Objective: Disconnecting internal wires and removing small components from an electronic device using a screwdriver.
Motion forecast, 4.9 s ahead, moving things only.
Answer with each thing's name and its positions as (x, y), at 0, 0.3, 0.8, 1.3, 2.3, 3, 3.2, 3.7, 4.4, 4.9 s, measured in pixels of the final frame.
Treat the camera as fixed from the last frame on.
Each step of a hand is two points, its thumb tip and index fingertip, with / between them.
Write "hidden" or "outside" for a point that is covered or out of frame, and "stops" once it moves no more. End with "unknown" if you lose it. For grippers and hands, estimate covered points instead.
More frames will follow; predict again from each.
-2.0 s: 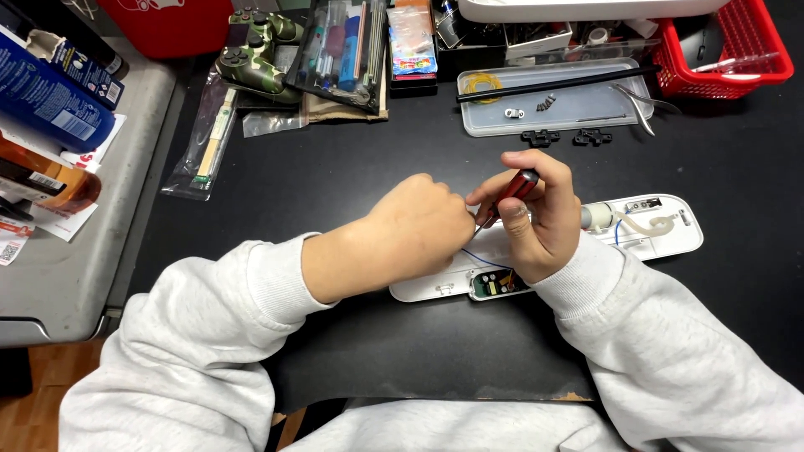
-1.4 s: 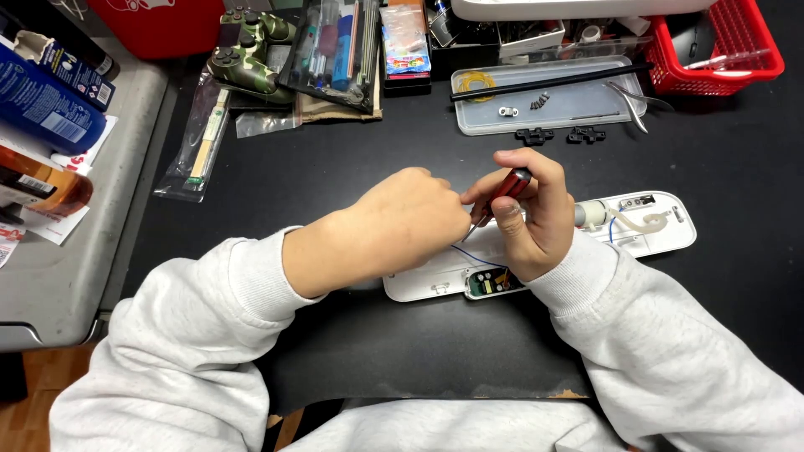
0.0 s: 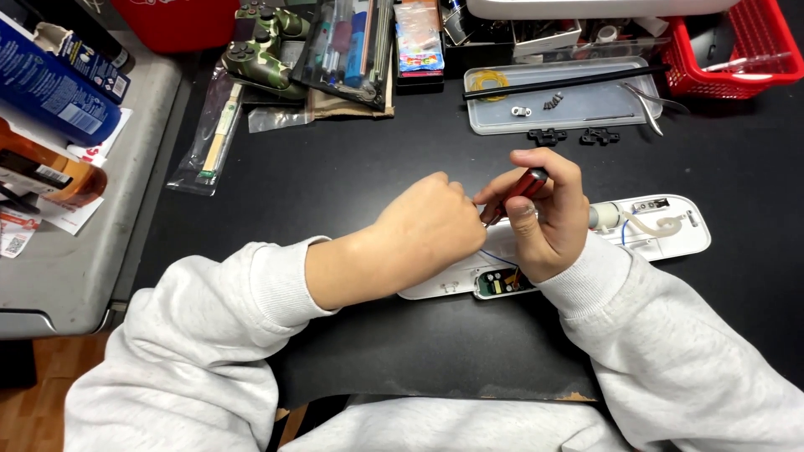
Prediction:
red-handled screwdriver: (514, 198) (534, 186) (500, 401) (423, 436) (450, 380) (488, 185) (488, 183) (492, 180) (527, 142) (497, 178)
left hand: (439, 227)/(447, 231) (436, 229)/(441, 246) (434, 232)/(440, 242) (431, 231)/(435, 238) (434, 235)/(439, 240) (436, 229)/(445, 241) (444, 228)/(451, 238) (446, 233)/(445, 245) (477, 178)/(467, 188) (482, 187)/(490, 192)
right hand: (515, 203)/(515, 159) (529, 186)/(540, 180) (732, 365)/(667, 392) (762, 228)/(718, 264) outside/(789, 443) (453, 177)/(480, 196) (451, 179)/(478, 194) (455, 171)/(482, 192) (519, 147)/(516, 136) (506, 170)/(499, 154)

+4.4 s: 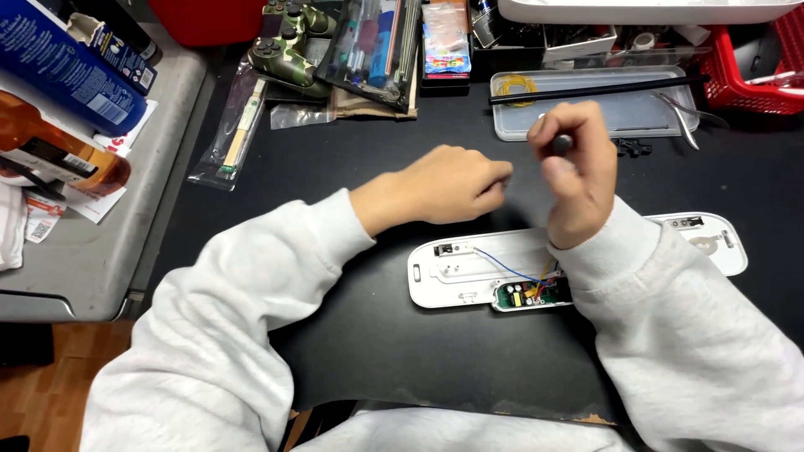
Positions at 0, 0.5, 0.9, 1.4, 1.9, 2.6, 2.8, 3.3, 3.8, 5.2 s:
red-handled screwdriver: (555, 151) (523, 187) (499, 191) (510, 181) (511, 181) (550, 174) (549, 174) (552, 174) (669, 95) (554, 167)
left hand: (498, 184)/(487, 194) (504, 194)/(510, 200) (498, 200)/(485, 202) (475, 194)/(492, 200) (472, 208)/(480, 219) (460, 240)/(480, 231) (463, 241)/(488, 240) (491, 233)/(519, 229) (493, 213)/(513, 190) (506, 199)/(497, 197)
right hand: (547, 156)/(544, 144) (534, 180)/(526, 163) (475, 199)/(500, 148) (485, 191)/(511, 138) (489, 188)/(510, 137) (535, 174)/(557, 127) (533, 175)/(555, 128) (538, 174)/(561, 126) (652, 94)/(695, 35) (530, 190)/(561, 124)

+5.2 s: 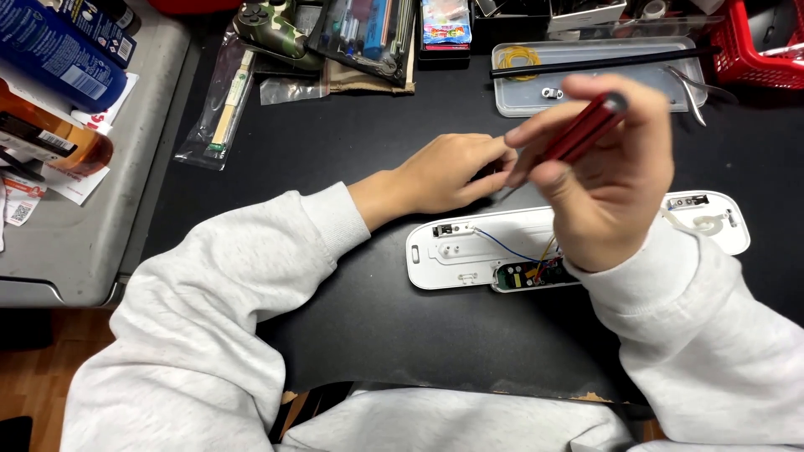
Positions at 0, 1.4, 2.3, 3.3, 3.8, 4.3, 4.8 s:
red-handled screwdriver: (568, 143) (497, 180) (496, 200) (486, 206) (486, 196) (489, 191) (493, 189)
left hand: (510, 179)/(501, 177) (457, 184)/(451, 199) (446, 202)/(458, 230) (448, 201)/(433, 223) (451, 205)/(449, 229) (451, 206)/(457, 230) (455, 205)/(461, 227)
right hand: (542, 168)/(577, 96) (475, 196)/(494, 124) (466, 212)/(478, 179) (455, 218)/(461, 190) (458, 201)/(460, 180) (460, 195)/(462, 172) (462, 195)/(458, 172)

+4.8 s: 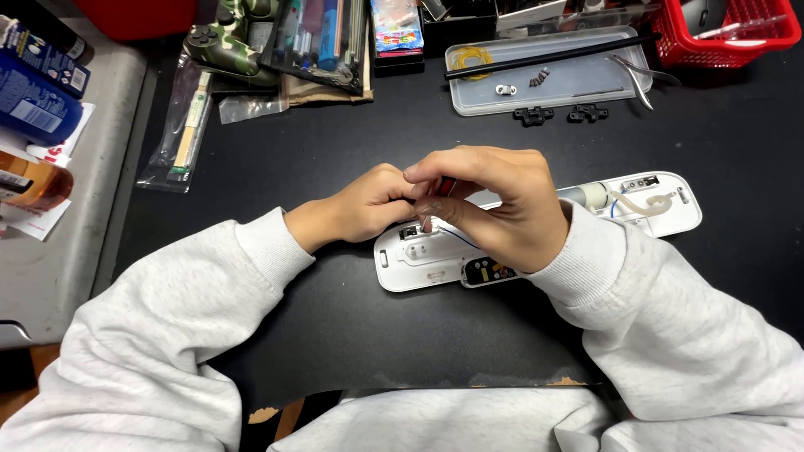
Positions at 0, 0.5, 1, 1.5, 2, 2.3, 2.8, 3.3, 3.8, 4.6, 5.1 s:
red-handled screwdriver: (445, 190) (442, 186) (449, 189) (443, 209) (424, 188) (448, 174) (448, 195) (456, 193) (458, 203) (438, 193) (446, 192)
right hand: (417, 198)/(408, 176) (423, 195)/(405, 170) (448, 201)/(417, 188) (425, 205)/(415, 206) (401, 195)/(413, 159) (427, 179)/(438, 144) (425, 198)/(421, 161) (453, 198)/(438, 173) (456, 207)/(444, 189) (422, 205)/(422, 153) (440, 196)/(425, 156)

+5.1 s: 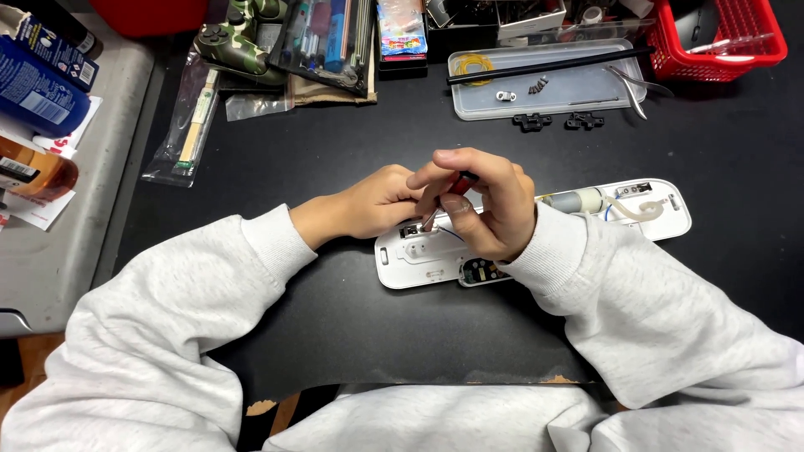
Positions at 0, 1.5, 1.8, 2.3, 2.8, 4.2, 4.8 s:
red-handled screwdriver: (455, 190) (451, 187) (454, 190) (476, 184) (519, 189) (512, 192) (512, 190)
left hand: (430, 204)/(429, 226) (422, 208)/(428, 231) (423, 208)/(429, 229) (425, 204)/(435, 221) (411, 195)/(428, 214) stops
right hand: (449, 194)/(436, 154) (446, 186)/(447, 152) (455, 194)/(445, 163) (477, 186)/(443, 184) (433, 220)/(440, 220) (438, 228)/(437, 225) (432, 228)/(438, 225)

